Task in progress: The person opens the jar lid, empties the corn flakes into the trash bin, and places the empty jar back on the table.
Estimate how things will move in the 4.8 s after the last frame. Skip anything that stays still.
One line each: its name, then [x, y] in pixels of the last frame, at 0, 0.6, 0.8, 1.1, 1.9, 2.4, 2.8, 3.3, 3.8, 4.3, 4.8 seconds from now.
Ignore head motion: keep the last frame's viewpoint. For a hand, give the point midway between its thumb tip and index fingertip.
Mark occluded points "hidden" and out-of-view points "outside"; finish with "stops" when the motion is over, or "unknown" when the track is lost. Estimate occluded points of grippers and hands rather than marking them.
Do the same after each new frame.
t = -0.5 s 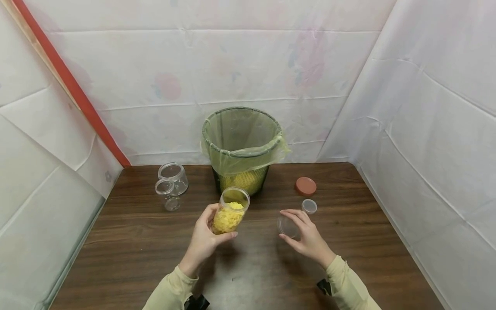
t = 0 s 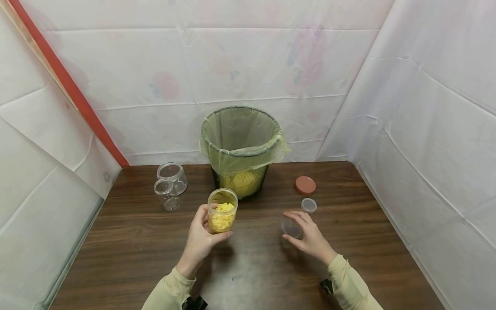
tall clear plastic jar: [222, 212] [213, 214] [209, 216] [201, 218] [193, 216] [193, 215] [192, 215] [191, 214] [193, 210] [193, 193] [193, 178]
large clear plastic jar lid: [291, 227] [300, 228] [303, 229] [307, 228] [313, 223] stops
left hand: [217, 222] [211, 225] [207, 226] [202, 226] [195, 223] [194, 223] [193, 223] [193, 222] [194, 219] [195, 201] [195, 185]
right hand: [277, 227] [287, 227] [290, 227] [295, 226] [302, 222] [304, 222] [304, 222] [304, 221] [306, 212] [302, 199] [288, 186]

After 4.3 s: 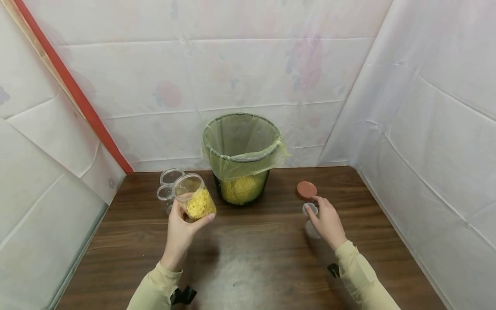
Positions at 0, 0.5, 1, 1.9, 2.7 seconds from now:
tall clear plastic jar: [195, 197] [194, 182] [195, 166] [201, 146] hidden
left hand: [196, 205] [196, 189] [196, 175] [193, 156] unknown
right hand: [302, 203] [288, 190] [277, 170] [265, 154] unknown

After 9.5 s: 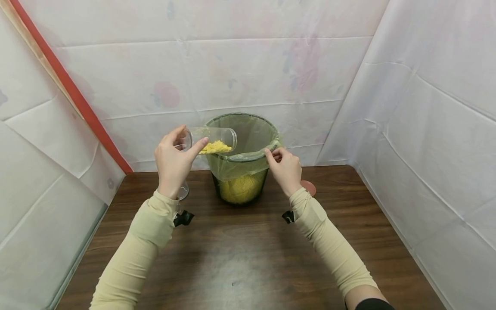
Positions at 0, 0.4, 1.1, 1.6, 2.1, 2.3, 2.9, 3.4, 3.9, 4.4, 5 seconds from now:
tall clear plastic jar: [209, 140] [209, 140] [209, 138] [211, 136] [214, 135] [214, 134] [217, 135] [216, 134] [213, 128] stops
left hand: [188, 131] [189, 129] [189, 127] [191, 125] [198, 128] [200, 127] [213, 132] [208, 127] [191, 116] [199, 119] [198, 120]

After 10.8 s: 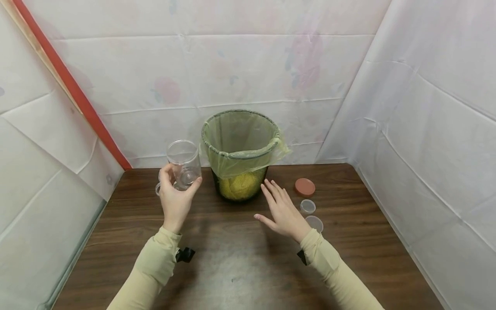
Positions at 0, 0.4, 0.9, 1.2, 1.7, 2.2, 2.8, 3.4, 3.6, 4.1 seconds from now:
tall clear plastic jar: [184, 164] [180, 175] [180, 185] [180, 191] [177, 197] [172, 202] [165, 206] [163, 208] stops
left hand: [182, 171] [179, 177] [179, 187] [178, 195] [174, 201] [168, 208] [162, 212] [157, 214] [157, 215] [156, 218]
right hand: [252, 201] [254, 207] [258, 214] [263, 216] [273, 215] [279, 216] [286, 216] [294, 216] [296, 215] [298, 215]

